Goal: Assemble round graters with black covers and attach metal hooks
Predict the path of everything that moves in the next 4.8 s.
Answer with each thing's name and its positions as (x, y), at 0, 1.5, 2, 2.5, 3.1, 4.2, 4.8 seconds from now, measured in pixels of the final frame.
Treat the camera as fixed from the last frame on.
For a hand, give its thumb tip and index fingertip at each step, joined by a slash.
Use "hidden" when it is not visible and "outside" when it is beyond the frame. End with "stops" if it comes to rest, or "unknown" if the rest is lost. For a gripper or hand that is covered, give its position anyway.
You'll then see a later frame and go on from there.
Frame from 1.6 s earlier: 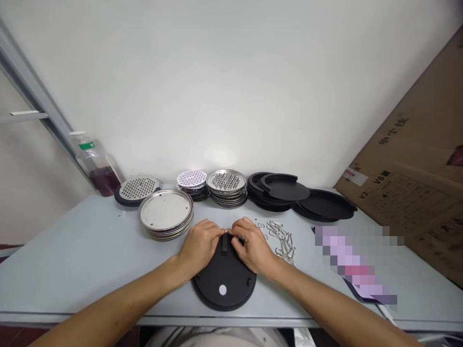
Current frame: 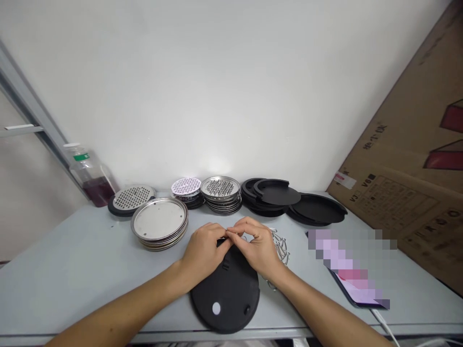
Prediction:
round grater with black cover: (225, 288) (223, 266) (222, 270) (221, 269) (223, 268) (224, 265) (226, 265)
small metal hook: (226, 233) (215, 225) (218, 223) (221, 227) stops
left hand: (231, 239)/(233, 241) (217, 221)/(222, 223) (218, 223)/(223, 222) (221, 224)/(227, 221) (205, 314)/(224, 233) (209, 311)/(226, 240) (212, 313)/(228, 243)
right hand: (231, 231)/(227, 232) (231, 239)/(228, 230) (230, 245)/(227, 237) (229, 251)/(223, 237) (244, 316)/(226, 230) (243, 308)/(227, 230) (233, 248)/(230, 229)

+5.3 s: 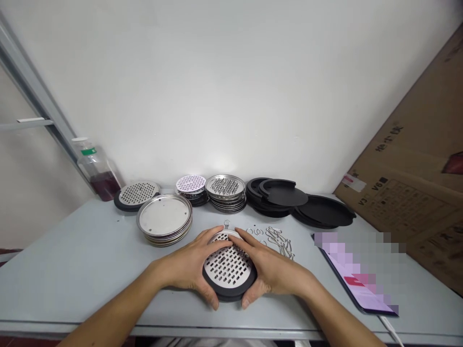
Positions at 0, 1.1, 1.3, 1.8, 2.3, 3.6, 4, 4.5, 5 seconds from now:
round grater with black cover: (229, 264) (234, 244) (236, 239) (233, 237) (159, 171) (140, 186) stops
left hand: (213, 311)/(232, 241) (221, 290)/(234, 240) (216, 258)/(234, 248) (210, 249)/(231, 239) (150, 181)/(157, 170) (166, 197)/(169, 191) (188, 220)/(182, 223) (186, 220)/(185, 228) (185, 212)/(185, 220)
right hand: (250, 312)/(231, 233) (251, 225)/(247, 214) (254, 223)/(249, 211) (257, 218)/(245, 211) (255, 219)/(243, 216) (242, 235)/(237, 228) (234, 259)/(228, 245) (235, 264)/(229, 243) (236, 264)/(229, 242)

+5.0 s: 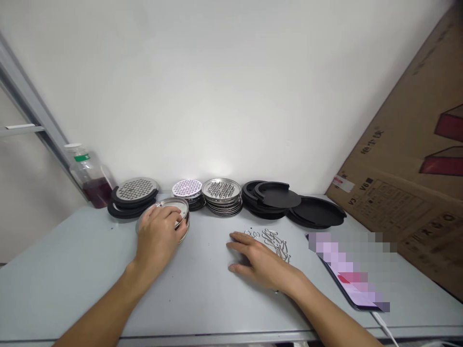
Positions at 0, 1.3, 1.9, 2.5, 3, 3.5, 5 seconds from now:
round metal base plate: (163, 216) (219, 265) (228, 270) (225, 270) stops
pale lilac perforated disc: (187, 188) (187, 188) (187, 188) (187, 188) (188, 188) (188, 187) (230, 241)
left hand: (182, 218)/(181, 225) (223, 297)/(233, 247) (217, 314)/(226, 238) (212, 315)/(223, 242) (191, 197)/(190, 192) (190, 196)/(187, 192) (231, 271)/(227, 259)
right hand: (233, 268)/(226, 246) (246, 300)/(236, 237) (239, 313)/(233, 242) (238, 310)/(234, 247) (238, 313)/(235, 247) (238, 312)/(235, 247) (243, 265)/(241, 233)

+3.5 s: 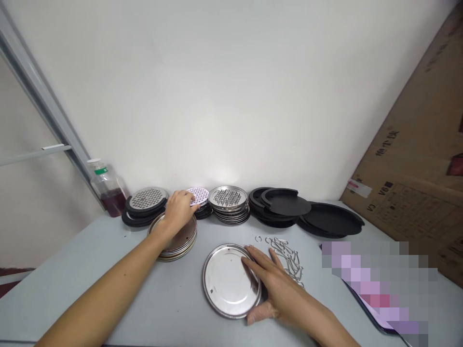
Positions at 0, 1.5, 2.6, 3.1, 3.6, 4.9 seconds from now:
pale lilac perforated disc: (195, 196) (236, 250) (234, 254) (232, 266) (231, 273) (232, 280)
left hand: (197, 204)/(195, 201) (239, 282)/(235, 269) (218, 250)/(225, 235) (215, 262)/(222, 251) (211, 271)/(215, 257) (216, 325)/(232, 263)
right hand: (247, 327)/(243, 257) (251, 277)/(249, 242) (255, 257)/(252, 238) (254, 266)/(247, 252) (254, 271)/(245, 257) (255, 275)/(243, 258)

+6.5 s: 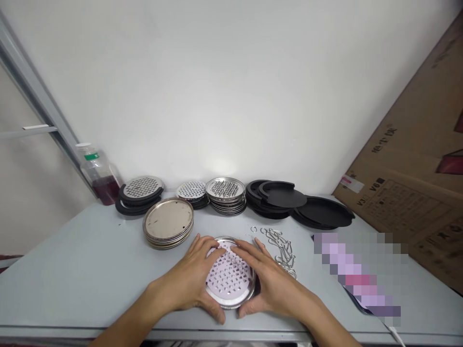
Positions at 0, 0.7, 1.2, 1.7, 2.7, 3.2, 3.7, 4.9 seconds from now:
pale lilac perforated disc: (229, 271) (228, 271) (224, 272) (226, 271) (226, 271) (225, 272) (224, 271) (223, 279)
perforated steel grater lid: (225, 188) (225, 188) (225, 188) (225, 188) (225, 188) (225, 188) (225, 188) (251, 206)
left hand: (225, 328)/(230, 252) (224, 325)/(232, 248) (224, 323)/(231, 242) (225, 321)/(228, 238) (225, 318)/(231, 242) (225, 317)/(229, 245) (224, 318)/(229, 247) (221, 285)/(210, 228)
right hand: (243, 318)/(231, 248) (241, 318)/(228, 245) (240, 314)/(228, 245) (240, 314)/(228, 244) (239, 316)/(228, 247) (236, 239)/(233, 221) (230, 200)/(226, 201) (281, 214)/(279, 221)

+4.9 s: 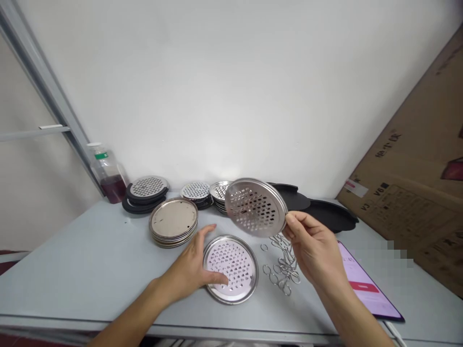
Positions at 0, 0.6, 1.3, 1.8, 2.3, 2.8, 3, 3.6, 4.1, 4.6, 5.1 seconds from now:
perforated steel grater lid: (256, 207) (235, 250) (232, 264) stops
left hand: (226, 284)/(214, 228) (223, 285)/(211, 225) (217, 302)/(214, 240) (215, 305)/(215, 244) (218, 312)/(221, 247) unknown
right hand: (286, 215)/(284, 222) (263, 242)/(257, 234) (254, 290)/(248, 250) (253, 300)/(248, 252) (248, 305)/(243, 249) unknown

